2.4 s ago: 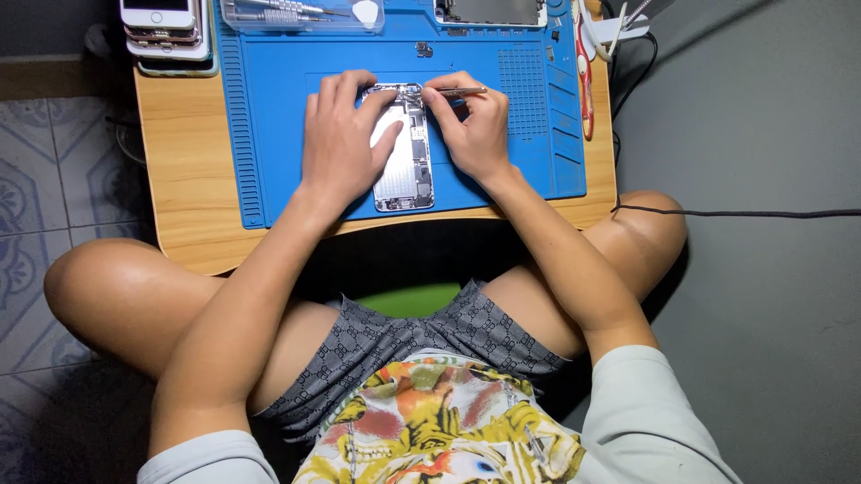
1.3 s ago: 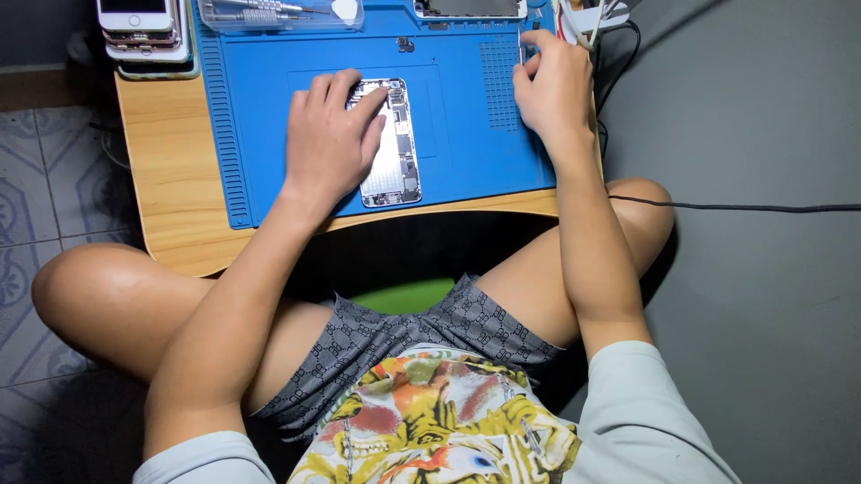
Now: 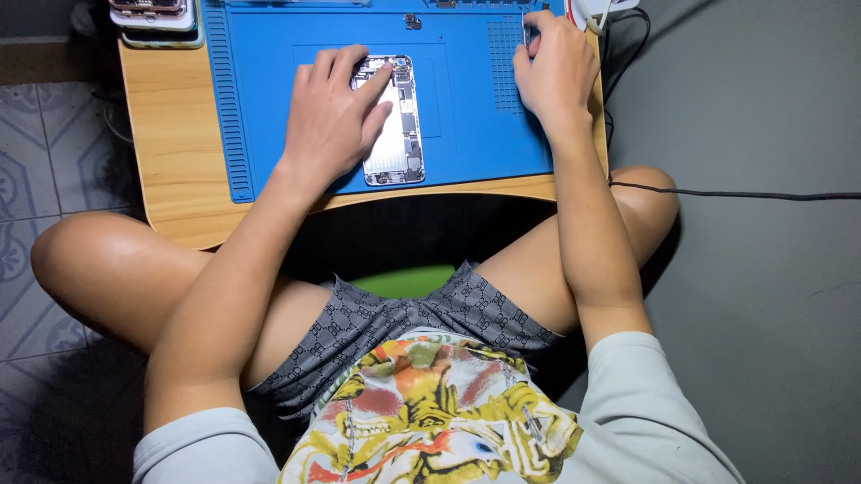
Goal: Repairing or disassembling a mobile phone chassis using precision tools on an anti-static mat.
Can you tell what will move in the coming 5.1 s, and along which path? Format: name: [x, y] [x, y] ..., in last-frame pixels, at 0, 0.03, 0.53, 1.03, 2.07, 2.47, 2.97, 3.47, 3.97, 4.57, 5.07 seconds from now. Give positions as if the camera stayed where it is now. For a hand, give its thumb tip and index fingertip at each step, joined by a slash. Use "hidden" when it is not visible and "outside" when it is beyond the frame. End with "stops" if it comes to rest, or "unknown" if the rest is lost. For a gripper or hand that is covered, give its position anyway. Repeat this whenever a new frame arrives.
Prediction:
small white screwdriver: hidden hidden hidden hidden hidden [438, 55] [428, 45] [427, 47] [414, 32] [407, 36] [405, 37]
right hand: [529, 45]/[529, 22] [529, 45]/[528, 22] [473, 1]/outside outside outside [453, 40]/[454, 39] [424, 63]/[425, 12] [424, 67]/[428, 12] [403, 50]/[424, 1] [399, 52]/[417, 4] [398, 52]/[413, 6]

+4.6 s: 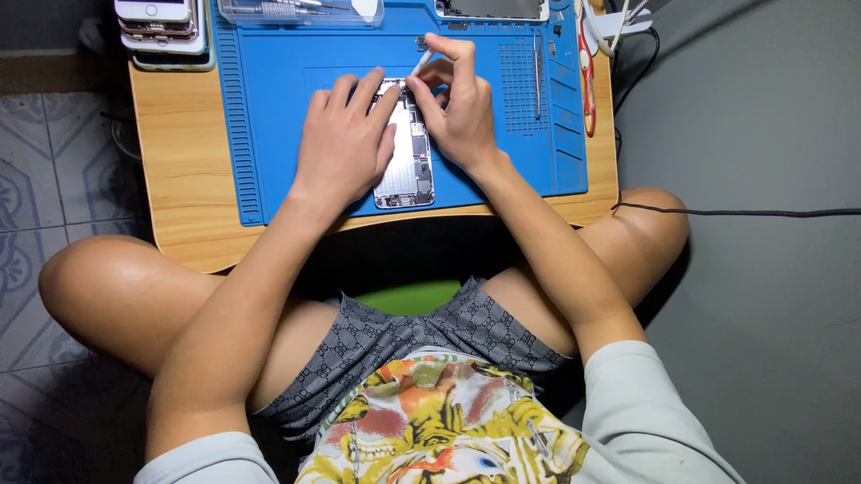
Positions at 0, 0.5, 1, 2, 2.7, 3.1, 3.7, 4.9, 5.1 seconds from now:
left hand: [391, 123]/[390, 85] [390, 123]/[390, 84] [393, 118]/[390, 84] [392, 105]/[390, 106] [392, 107]/[390, 95] stops
right hand: [412, 78]/[432, 36] [411, 78]/[428, 37] [413, 75]/[440, 28] [409, 84]/[434, 30] [408, 84]/[436, 31] [410, 75]/[431, 29] [407, 77]/[419, 33] [399, 59]/[399, 46] [400, 57]/[404, 55]

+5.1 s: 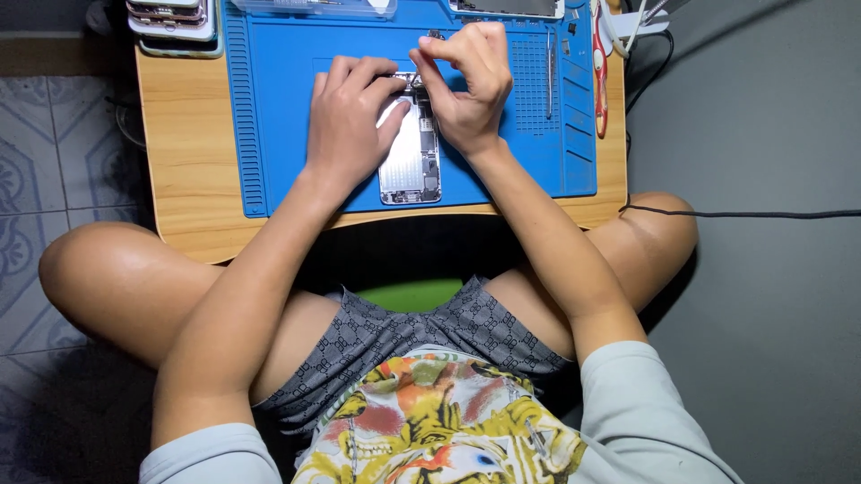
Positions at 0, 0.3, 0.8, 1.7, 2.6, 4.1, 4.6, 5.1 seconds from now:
small white screwdriver: [418, 62] [417, 61] [415, 58] [417, 57] [416, 59] outside outside outside
right hand: [413, 51]/[418, 48] [409, 54]/[415, 49] [412, 56]/[405, 32] [413, 54]/[413, 48] [414, 53]/[420, 36] outside outside [545, 67]/[554, 74]

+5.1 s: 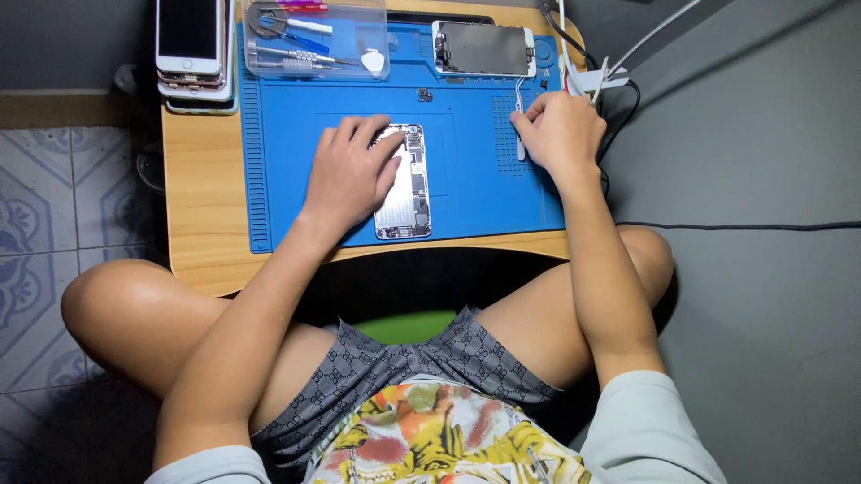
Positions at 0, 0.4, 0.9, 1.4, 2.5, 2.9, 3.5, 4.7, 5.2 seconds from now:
open silver phone chassis: [402, 181] [402, 181] [402, 183] [398, 181] [426, 171] [431, 171] [434, 175] [421, 176] [421, 176]
curved metal tweezers: [519, 121] [523, 104] [514, 121] [504, 116] [487, 129] [486, 128] [483, 128] [411, 156] [409, 157]
left hand: [399, 154]/[402, 137] [398, 158]/[397, 132] [372, 181]/[382, 179] [375, 201]/[367, 194] [401, 199]/[391, 140] [407, 201]/[400, 144] [410, 203]/[409, 152] [392, 171]/[383, 162] [390, 171]/[385, 155]
right hand: [522, 118]/[531, 124] [524, 113]/[530, 116] [509, 123]/[519, 123] [515, 119]/[517, 123] [480, 124]/[482, 122] [476, 122]/[478, 123] [472, 120]/[472, 123] [417, 159]/[421, 159] [418, 161]/[418, 156]

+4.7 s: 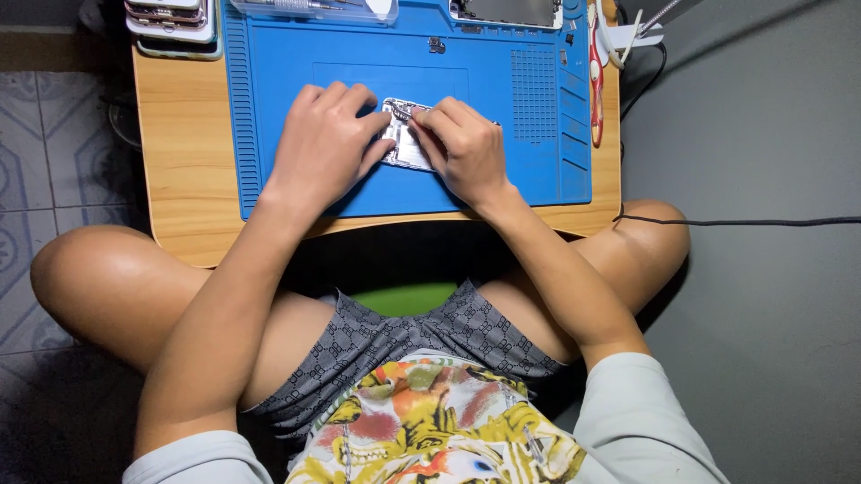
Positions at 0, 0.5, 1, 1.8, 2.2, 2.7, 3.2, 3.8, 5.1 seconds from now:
left hand: [387, 133]/[376, 122] [384, 133]/[379, 114] [384, 133]/[379, 114] [379, 140]/[375, 122] [378, 139]/[374, 122] [383, 137]/[377, 102] [385, 131]/[379, 100] [387, 129]/[378, 100] [387, 133]/[376, 108]

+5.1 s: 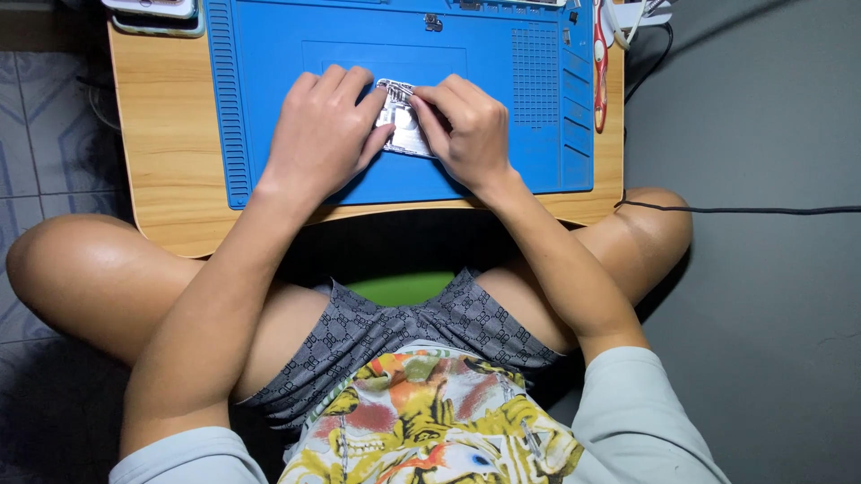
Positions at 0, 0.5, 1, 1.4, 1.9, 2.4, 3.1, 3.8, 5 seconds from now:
curved metal tweezers: [404, 95] [403, 96] [404, 96] [404, 96] [488, 63] [518, 35] [494, 50] [481, 69] [472, 75]
left hand: [383, 116]/[371, 91] [385, 117]/[372, 91] [385, 117]/[371, 92] [385, 118]/[372, 91] [391, 128]/[377, 91] [402, 151]/[393, 79] [399, 149]/[390, 79] [386, 102]/[389, 85] [383, 88]/[385, 87]
right hand: [418, 97]/[416, 94] [418, 98]/[418, 98] [419, 98]/[417, 98] [418, 100]/[417, 98] [496, 63]/[477, 37] [493, 35]/[493, 33] [471, 45]/[468, 52] [451, 73]/[446, 72] [439, 79]/[437, 64]

